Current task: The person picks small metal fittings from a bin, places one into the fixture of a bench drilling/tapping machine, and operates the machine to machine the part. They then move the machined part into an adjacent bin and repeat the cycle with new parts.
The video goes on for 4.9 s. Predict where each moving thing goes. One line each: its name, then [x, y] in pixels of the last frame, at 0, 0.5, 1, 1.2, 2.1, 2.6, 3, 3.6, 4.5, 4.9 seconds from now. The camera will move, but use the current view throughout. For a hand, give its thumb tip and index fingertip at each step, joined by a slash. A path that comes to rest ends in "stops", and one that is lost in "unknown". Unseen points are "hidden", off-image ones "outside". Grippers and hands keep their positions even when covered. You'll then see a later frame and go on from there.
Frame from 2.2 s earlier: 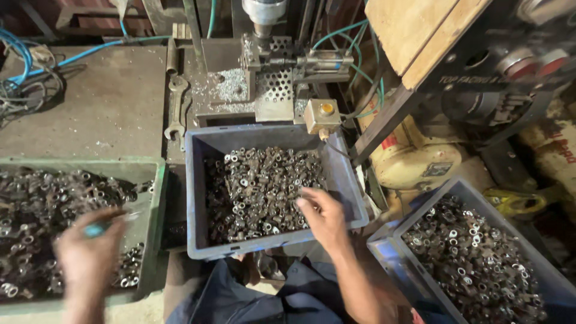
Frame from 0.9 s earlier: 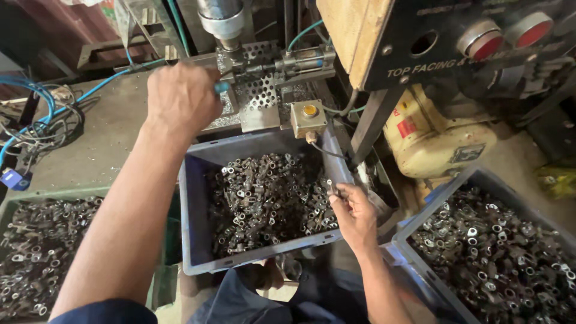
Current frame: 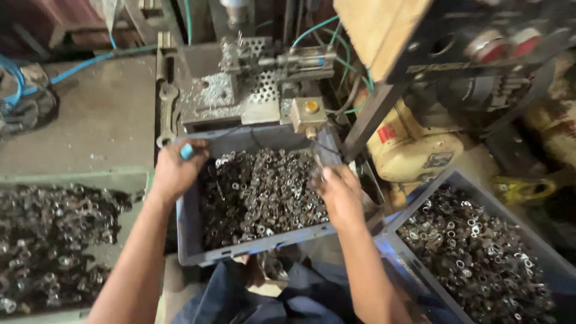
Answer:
blue-handled screwdriver: [194, 148] [217, 178] [214, 182] [209, 173] [205, 169] [204, 169] [203, 164] [103, 205] [110, 255] [112, 264]
small metal fitting: [319, 178] [253, 74] [246, 64] stops
small metal fitting: hidden hidden hidden hidden [266, 155] [280, 151] [284, 147] [288, 150] [299, 200] hidden
left hand: [205, 153]/[205, 144] [218, 182]/[219, 170] [217, 181]/[218, 170] [212, 178]/[210, 167] [208, 182]/[204, 163] [206, 180]/[203, 162] [204, 178]/[202, 158] [108, 228]/[111, 220] [103, 273]/[105, 278] [107, 271]/[104, 273]
right hand: [328, 171]/[326, 167] [275, 74]/[276, 76] [264, 85]/[266, 73] [304, 111]/[311, 95] [271, 154]/[266, 148] [284, 144]/[280, 141] [296, 138]/[291, 136] [298, 147]/[296, 139] [296, 205]/[297, 192] [298, 205]/[299, 193]

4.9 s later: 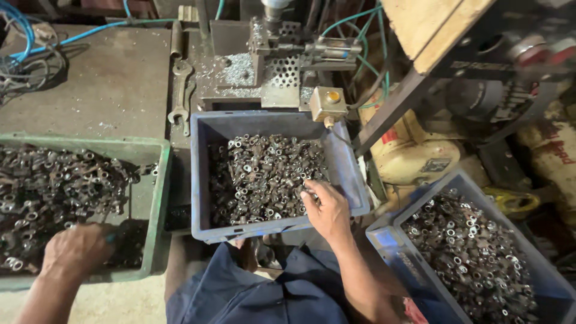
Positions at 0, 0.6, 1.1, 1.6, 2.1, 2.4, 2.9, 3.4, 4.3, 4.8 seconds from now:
blue-handled screwdriver: [110, 236] [232, 191] [257, 192] [253, 65] [226, 92] [216, 157] [227, 163] [227, 162] [139, 161] [99, 204]
small metal fitting: hidden [252, 203] [287, 197] [313, 184] [324, 178] [304, 137] [279, 60] [276, 44] stops
left hand: [104, 242]/[101, 244] [235, 207]/[233, 199] [266, 197]/[266, 186] [239, 66]/[245, 61] [225, 102]/[223, 93] [222, 156]/[221, 146] [230, 166]/[230, 152] [229, 164]/[230, 151] [144, 178]/[143, 162] [109, 225]/[103, 232]
right hand: [305, 193]/[308, 182] [257, 213]/[255, 187] [277, 209]/[278, 192] [304, 197]/[303, 185] [315, 185]/[314, 177] [312, 148]/[307, 142] [291, 65]/[292, 65] [287, 67]/[289, 59] [330, 143]/[341, 125] [325, 185]/[330, 172]

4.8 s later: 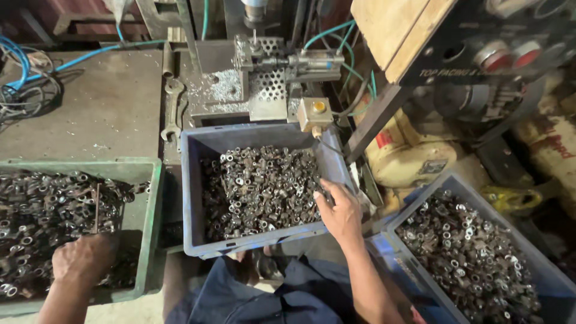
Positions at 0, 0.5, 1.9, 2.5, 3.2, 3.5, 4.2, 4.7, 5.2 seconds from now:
blue-handled screwdriver: [96, 225] [95, 228] [236, 197] [226, 209] [212, 123] [240, 71] [206, 91] [217, 167] [221, 170]
small metal fitting: hidden hidden [272, 198] [350, 178] [334, 177] [333, 177] [332, 176] [281, 103] [268, 71]
left hand: [107, 245]/[102, 252] [110, 246]/[102, 251] [259, 205]/[261, 205] [230, 230]/[232, 205] [216, 125]/[215, 113] [220, 73]/[224, 73] [218, 99]/[219, 93] [220, 166]/[222, 155] [222, 172]/[225, 158]
right hand: [318, 194]/[323, 181] [318, 195]/[323, 181] [270, 208]/[269, 196] [345, 187]/[350, 177] [334, 190]/[335, 182] [334, 192]/[334, 183] [336, 188]/[336, 179] [292, 111]/[291, 105] [280, 70]/[280, 71]

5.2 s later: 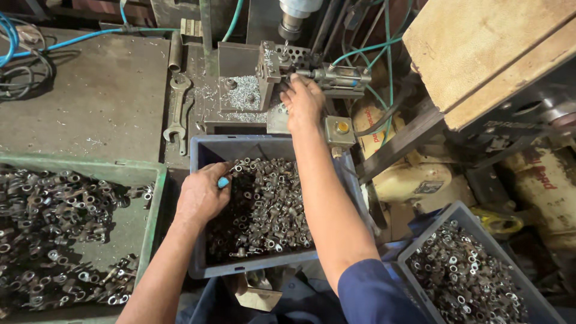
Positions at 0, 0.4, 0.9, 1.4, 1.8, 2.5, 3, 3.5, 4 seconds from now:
blue-handled screwdriver: [226, 177] [227, 176] [222, 173] [99, 188] [53, 217] [46, 217] [244, 197] [222, 201] [217, 205]
small metal fitting: hidden hidden hidden hidden hidden hidden [274, 211] [320, 203] [349, 196]
left hand: [227, 180]/[231, 165] [227, 178]/[229, 164] [225, 177]/[228, 162] [101, 200]/[105, 185] [56, 245]/[58, 243] [69, 245]/[62, 243] [270, 213]/[268, 206] [243, 219]/[238, 208] [224, 228]/[228, 207]
right hand: [295, 77]/[295, 78] [300, 109]/[307, 91] [324, 132]/[336, 122] [324, 210]/[334, 196] [321, 212]/[328, 200] [322, 212]/[329, 199] [271, 229]/[272, 201] [320, 209]/[321, 195] [348, 206]/[353, 196]

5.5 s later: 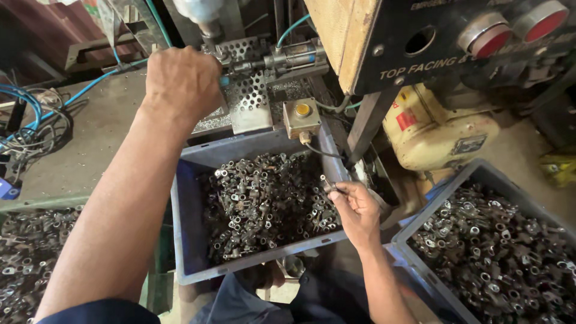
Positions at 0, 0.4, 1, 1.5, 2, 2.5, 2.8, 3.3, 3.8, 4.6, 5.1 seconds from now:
blue-handled screwdriver: [224, 80] [198, 133] [223, 190] [223, 192] [224, 192] [223, 191] [222, 188] [114, 231] [95, 241] [79, 239] [198, 223]
small metal fitting: [328, 185] [331, 180] [248, 85] [255, 73] [249, 69] [226, 66] stops
left hand: [202, 75]/[200, 84] [206, 144]/[207, 134] [225, 192]/[225, 177] [225, 195]/[224, 180] [226, 196]/[225, 180] [226, 194]/[226, 178] [224, 191]/[224, 174] [112, 234]/[116, 231] [102, 253]/[102, 255] [95, 261]/[91, 257] [218, 228]/[212, 219]
right hand: [335, 195]/[336, 186] [340, 183]/[341, 175] [270, 82]/[272, 78] [276, 70]/[276, 70] [268, 63]/[271, 64] [313, 109]/[318, 97] [308, 108]/[319, 100] [332, 193]/[341, 176] [334, 192]/[341, 178] [334, 194]/[340, 180] [286, 220]/[287, 196]

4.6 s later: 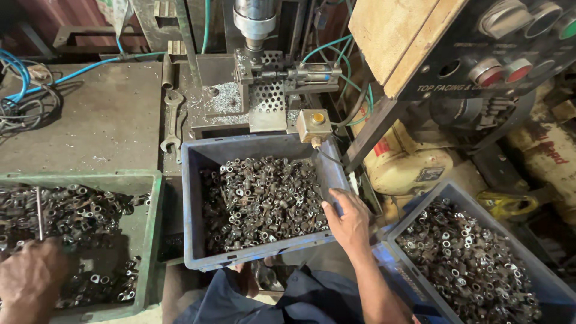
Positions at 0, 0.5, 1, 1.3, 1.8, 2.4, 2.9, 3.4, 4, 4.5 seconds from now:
blue-handled screwdriver: [41, 229] [196, 217] [248, 196] [256, 193] [229, 207] [218, 121] [245, 86] [210, 133] [219, 179] [220, 181]
small metal fitting: hidden [223, 225] [273, 219] [277, 210] [308, 193] [323, 186] [319, 193] [321, 188] [275, 100] [270, 82]
left hand: [57, 256]/[52, 252] [216, 224]/[210, 215] [265, 216]/[264, 212] [271, 212]/[271, 205] [231, 227]/[229, 202] [217, 121]/[221, 109] [226, 82]/[223, 87] [213, 143]/[214, 133] [222, 180]/[223, 168] [224, 180]/[225, 169]
right hand: [326, 202]/[332, 190] [282, 222]/[283, 200] [273, 231]/[269, 214] [286, 218]/[277, 211] [311, 198]/[308, 193] [329, 196]/[330, 189] [326, 202]/[327, 194] [327, 197]/[328, 189] [281, 100]/[282, 99] [275, 78]/[276, 80]

